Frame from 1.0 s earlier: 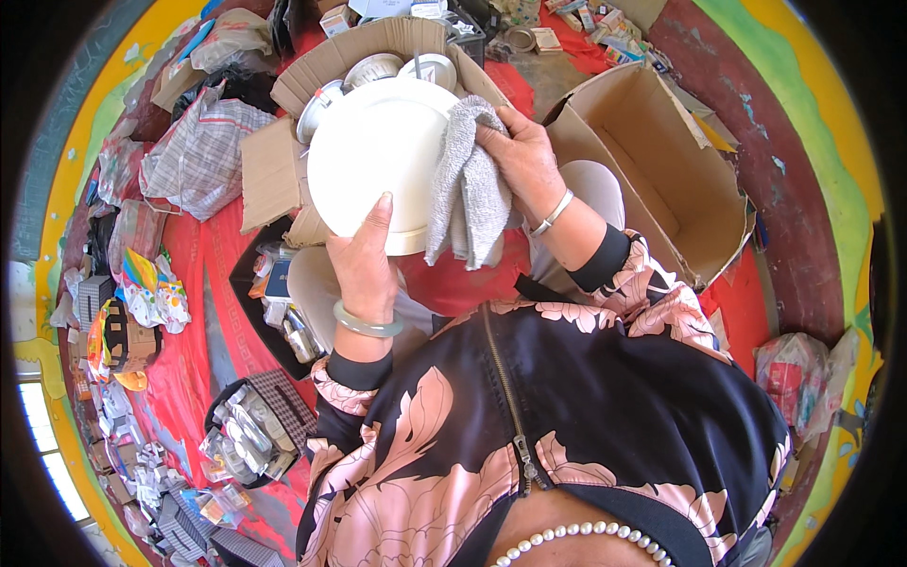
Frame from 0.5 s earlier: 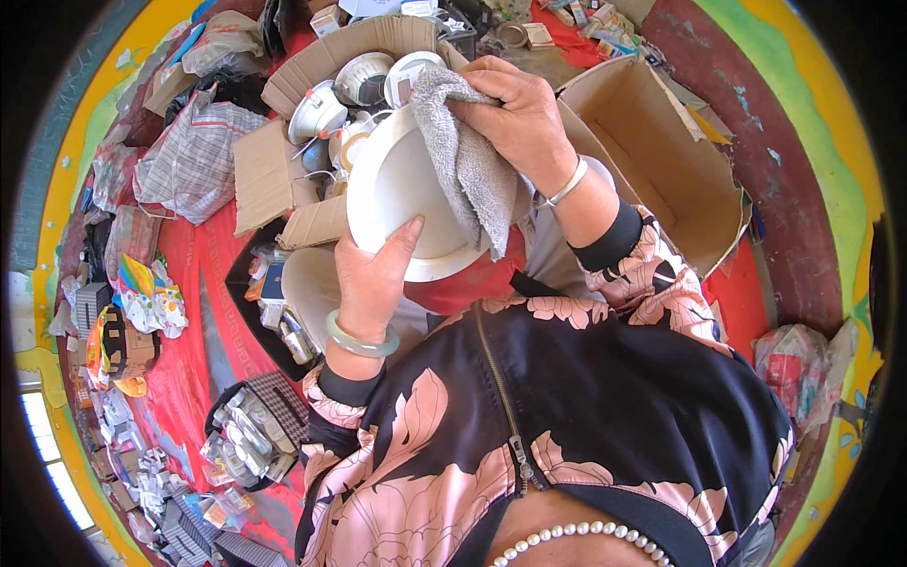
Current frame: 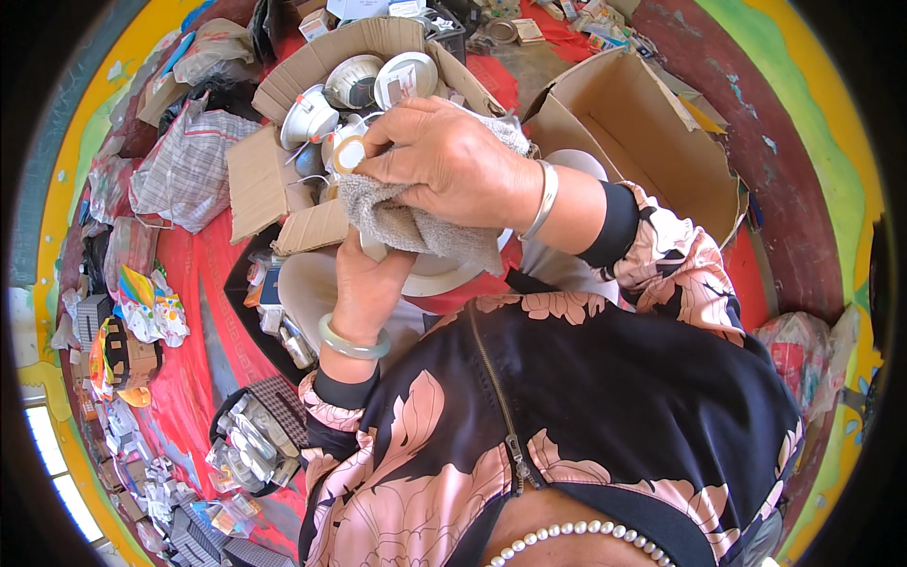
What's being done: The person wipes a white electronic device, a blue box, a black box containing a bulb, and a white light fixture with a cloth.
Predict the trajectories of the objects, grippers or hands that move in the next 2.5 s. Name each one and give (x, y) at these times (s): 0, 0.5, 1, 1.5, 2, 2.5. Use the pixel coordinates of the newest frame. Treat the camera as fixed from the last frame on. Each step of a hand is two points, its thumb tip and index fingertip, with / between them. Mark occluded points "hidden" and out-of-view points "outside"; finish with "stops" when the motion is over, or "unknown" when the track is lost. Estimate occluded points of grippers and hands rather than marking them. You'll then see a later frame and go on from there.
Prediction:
round white light fixture: (432, 241) (424, 211) (407, 203) (382, 191) (459, 187) (461, 181)
gray cloth: (418, 224) (456, 172) (467, 157) (447, 145) (417, 137) (431, 129)
left hand: (412, 237)/(392, 199) (411, 234)/(394, 200) (384, 230)/(367, 200) (361, 220)/(342, 189) (400, 233)/(371, 195) (387, 224)/(373, 192)
right hand: (401, 177)/(376, 158) (440, 138)/(419, 109) (479, 112)/(455, 80) (471, 123)/(460, 75) (365, 230)/(342, 215) (396, 194)/(374, 183)

